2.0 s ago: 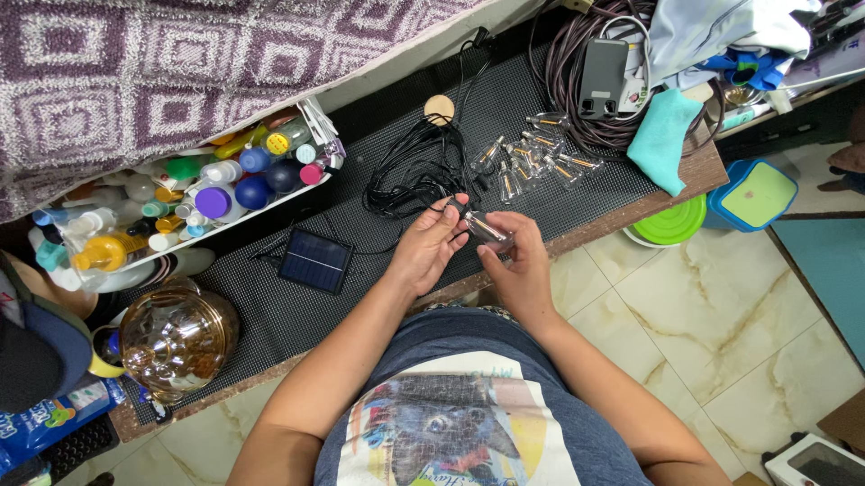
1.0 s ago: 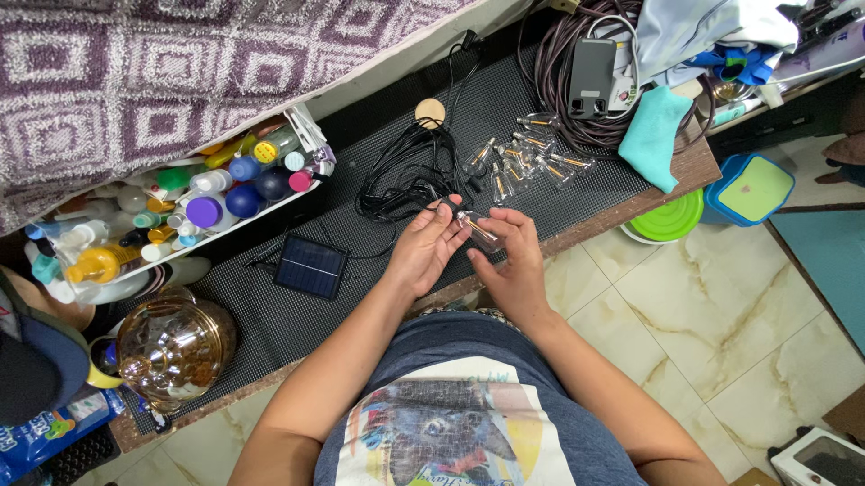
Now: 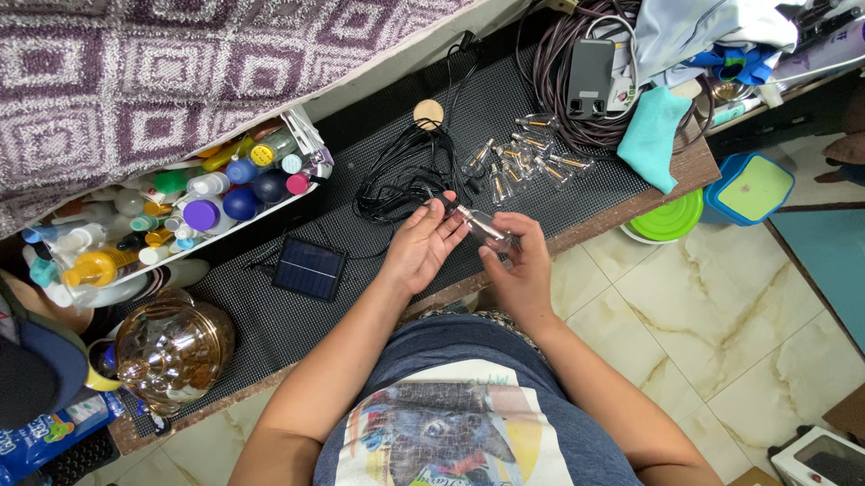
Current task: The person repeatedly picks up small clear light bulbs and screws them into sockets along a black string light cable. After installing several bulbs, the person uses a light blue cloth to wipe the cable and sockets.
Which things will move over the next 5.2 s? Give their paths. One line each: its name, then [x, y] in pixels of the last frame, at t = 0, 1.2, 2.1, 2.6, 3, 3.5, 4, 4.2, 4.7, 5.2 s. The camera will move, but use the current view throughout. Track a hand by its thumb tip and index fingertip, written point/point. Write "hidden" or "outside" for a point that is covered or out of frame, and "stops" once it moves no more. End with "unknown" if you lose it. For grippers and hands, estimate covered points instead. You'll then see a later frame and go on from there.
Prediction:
clear filament light bulb: [487, 228] [504, 127] [499, 136] stops
clear filament light bulb: hidden hidden hidden hidden hidden [455, 272] [474, 275] [476, 265] [474, 261] [475, 252]
black string light cable with sockets: [406, 175] [418, 168] [420, 171] [428, 182] [432, 182] [425, 184] [419, 188] [416, 188] stops
left hand: [434, 200]/[451, 196] [460, 169]/[462, 162] [455, 209]/[458, 198] [440, 276]/[438, 260] [441, 279]/[432, 251] [453, 256]/[451, 247] [452, 240]/[466, 228] [453, 235]/[463, 224] [446, 229]/[456, 220] [438, 230]/[447, 217]
right hand: [482, 250]/[496, 221] [505, 143]/[517, 122] [497, 185]/[506, 166] [475, 264]/[474, 244] [468, 272]/[471, 248] [452, 287]/[457, 262] [478, 266]/[470, 255] [464, 276]/[469, 251] [461, 273]/[476, 243] [469, 263]/[475, 233]

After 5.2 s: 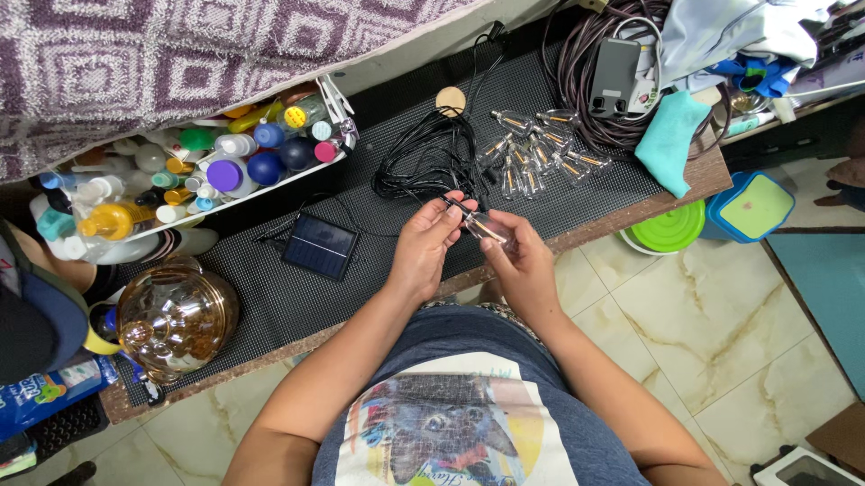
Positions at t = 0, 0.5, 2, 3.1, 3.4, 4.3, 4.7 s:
clear filament light bulb: [489, 232] [487, 230] [486, 226] [483, 226] [483, 228] [494, 226] [542, 204]
right hand: [483, 242]/[491, 213] [479, 252]/[500, 210] [496, 239]/[507, 206] [484, 246]/[498, 215] [481, 250]/[491, 225] [487, 243]/[506, 216] [535, 217]/[553, 202]

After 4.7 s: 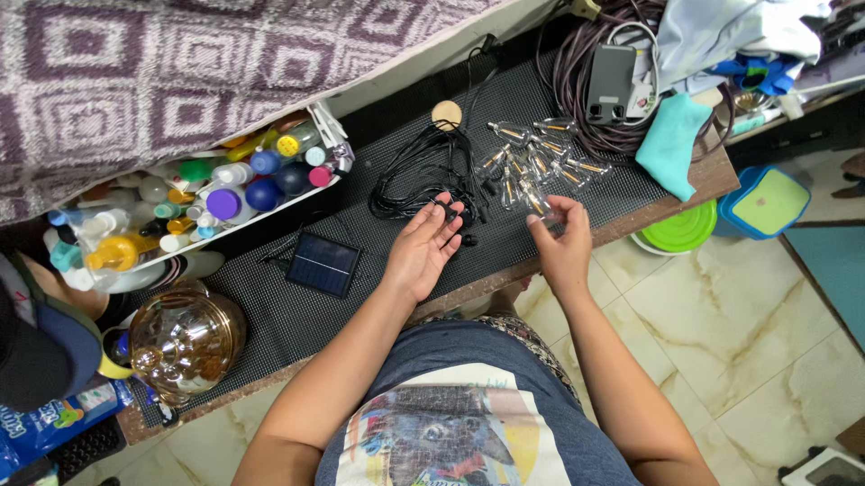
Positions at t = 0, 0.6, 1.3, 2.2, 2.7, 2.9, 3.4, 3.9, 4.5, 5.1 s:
clear filament light bulb: [538, 205] [502, 222] [511, 222] stops
black string light cable with sockets: [423, 174] [418, 176] [437, 177] [477, 167] [439, 171] [429, 175] stops
light blue cloth: [672, 143] [672, 143] [672, 143] [503, 219] [473, 246] [455, 244] [448, 239] [456, 236] [463, 246] [455, 234]
left hand: [438, 210]/[448, 198] [454, 216]/[464, 209] [482, 204]/[485, 192] [475, 206]/[491, 204] [429, 215]/[445, 203] [426, 224]/[439, 204] [429, 216]/[439, 196] [435, 220]/[442, 196] [436, 218]/[442, 199] [436, 228]/[447, 207]
right hand: [532, 219]/[550, 203] [498, 236]/[519, 221] [629, 199]/[645, 173] [507, 228]/[508, 213] [475, 232]/[482, 216] [450, 236]/[455, 226] [452, 242]/[452, 227] [455, 233]/[456, 221] [455, 234]/[467, 224] [456, 239]/[457, 218]

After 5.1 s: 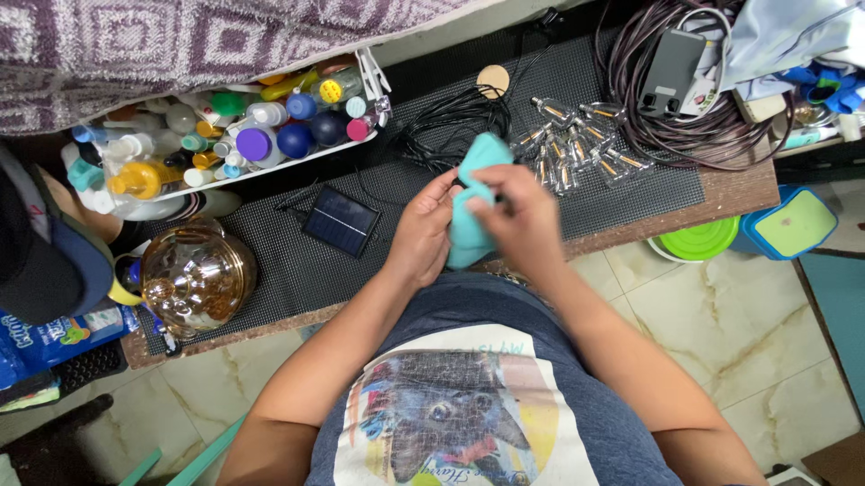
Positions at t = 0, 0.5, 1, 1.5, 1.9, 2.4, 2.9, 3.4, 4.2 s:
light blue cloth: [474, 203] [473, 220] [480, 227] [471, 223] [480, 199] [481, 202] [479, 251] [487, 232] [489, 243]
right hand: [476, 205]/[481, 184] [478, 211]/[478, 187] [488, 201]/[491, 188] [485, 201]/[488, 186] [472, 214]/[478, 193] [477, 211]/[485, 202] [497, 205]/[482, 203] [489, 208]/[503, 194] [487, 204]/[491, 198]

